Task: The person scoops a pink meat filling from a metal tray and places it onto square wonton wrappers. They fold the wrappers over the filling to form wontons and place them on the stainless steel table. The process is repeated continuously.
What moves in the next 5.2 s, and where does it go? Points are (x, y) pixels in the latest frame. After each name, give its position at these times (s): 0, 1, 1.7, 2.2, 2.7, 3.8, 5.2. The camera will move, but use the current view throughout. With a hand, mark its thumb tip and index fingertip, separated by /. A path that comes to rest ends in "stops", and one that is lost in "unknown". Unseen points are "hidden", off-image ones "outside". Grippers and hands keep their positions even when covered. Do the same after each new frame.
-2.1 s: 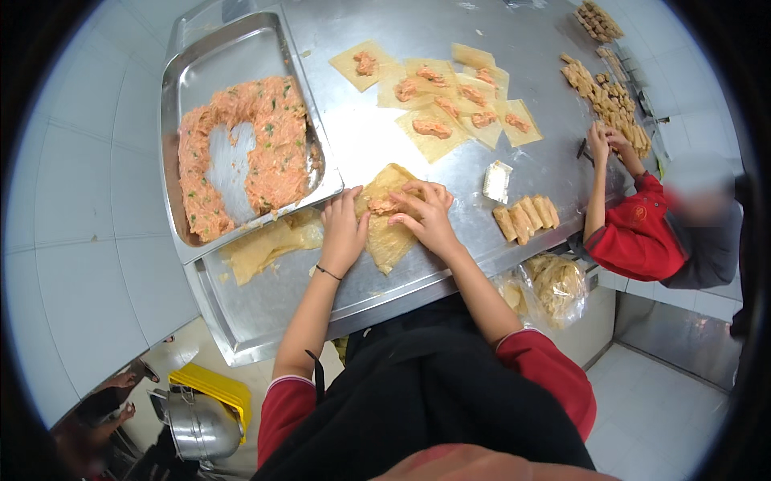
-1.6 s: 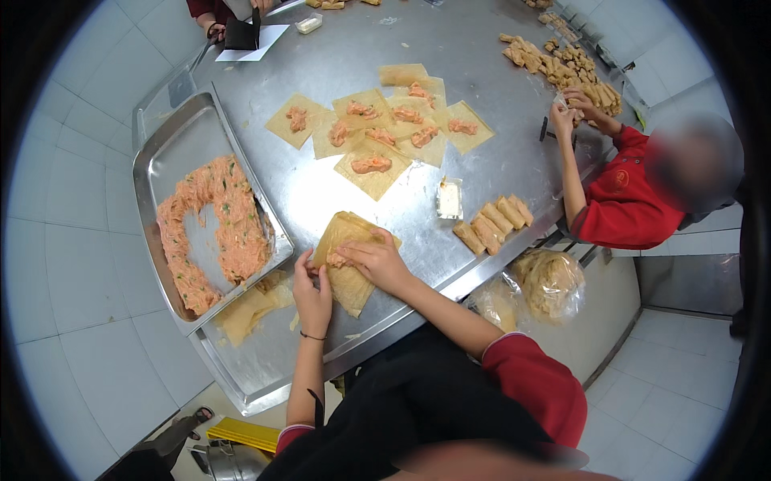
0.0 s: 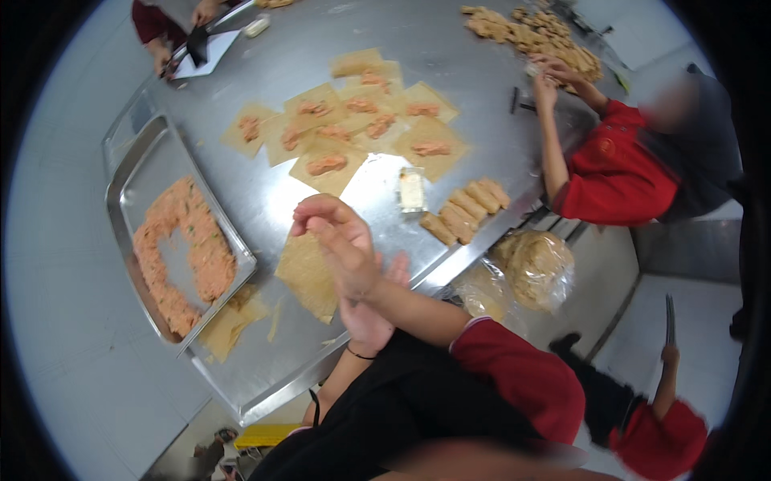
left hand: (338, 280)/(379, 254) (327, 280)/(323, 263) (340, 273)/(332, 256) (342, 271)/(334, 253) (347, 270)/(335, 247) (346, 265)/(341, 247) (341, 273)/(337, 259)
right hand: (311, 225)/(297, 212) (313, 206)/(315, 192) (185, 198)/(182, 198) (169, 213)/(168, 219) (174, 226)/(173, 220) (172, 198)/(169, 189) (172, 208)/(172, 200)

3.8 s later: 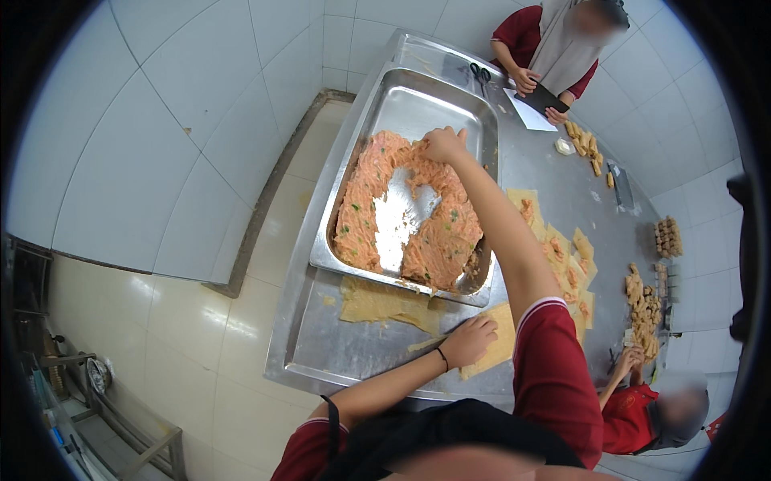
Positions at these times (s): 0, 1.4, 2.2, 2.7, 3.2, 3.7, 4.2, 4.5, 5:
portion of pink meat filling: hidden hidden hidden (409, 170) (406, 179) (408, 181) (400, 208) (498, 243) (490, 330)
left hand: (484, 350)/(495, 337) (484, 353)/(491, 343) (485, 351)/(491, 343) (485, 353)/(494, 339) (484, 353)/(494, 338) (483, 352)/(493, 338) (478, 343)/(489, 328) (469, 341)/(481, 316) (471, 336)/(481, 307)
right hand: (424, 154)/(425, 145) (414, 158)/(420, 155) (411, 155)/(411, 154) (418, 171)/(414, 165) (411, 182)/(409, 180) (415, 183)/(414, 177) (409, 205)/(403, 199) (496, 252)/(486, 239) (498, 335)/(501, 323)

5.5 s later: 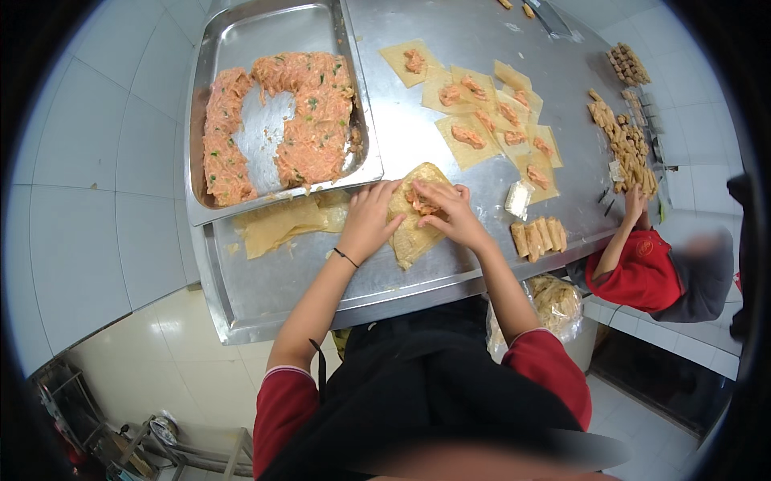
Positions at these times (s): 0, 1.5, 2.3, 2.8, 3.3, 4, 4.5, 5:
portion of pink meat filling: (422, 202) (427, 206) (427, 209) (427, 209) (427, 209) (421, 208) (412, 209) (437, 208)
left hand: (403, 216)/(398, 182) (405, 217)/(400, 182) (407, 218)/(401, 183) (409, 220)/(398, 191) (408, 217)/(403, 181) (401, 218)/(395, 183) (387, 205)/(382, 195) (431, 194)/(419, 179)
right hand: (420, 221)/(416, 193) (445, 205)/(445, 204) (394, 148)/(390, 137) (340, 135)/(336, 130) (357, 97)/(352, 103) (433, 218)/(431, 204) (422, 216)/(415, 203) (435, 210)/(432, 197)

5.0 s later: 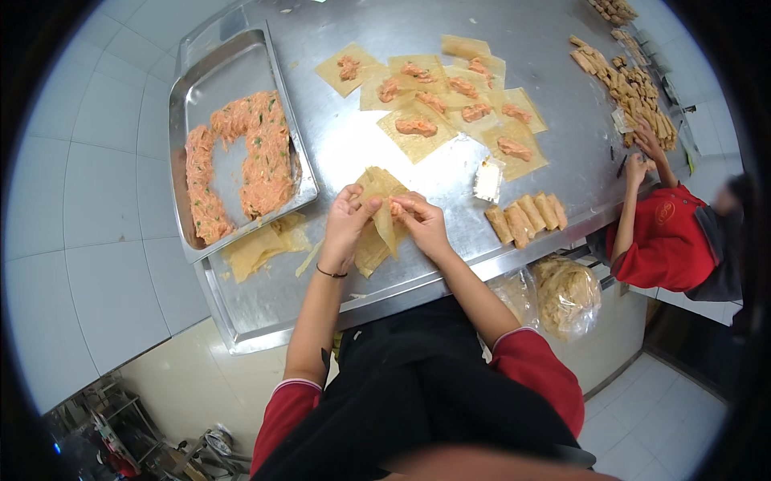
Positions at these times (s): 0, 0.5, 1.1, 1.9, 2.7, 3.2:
square yellow wonton wrapper: (382, 221) (552, 126) (546, 139) stops
portion of pink meat filling: (396, 209) (565, 128) (545, 141) stops
left hand: (375, 199)/(368, 185) (363, 215)/(345, 200) (387, 234)/(382, 219) (399, 230)/(392, 217) (407, 223)/(402, 203) (409, 223)/(403, 199)
right hand: (394, 211)/(389, 199) (553, 136)/(554, 130) (300, 152)/(290, 148) (216, 131)/(211, 133) (225, 136)/(229, 141) (230, 137)/(235, 139)

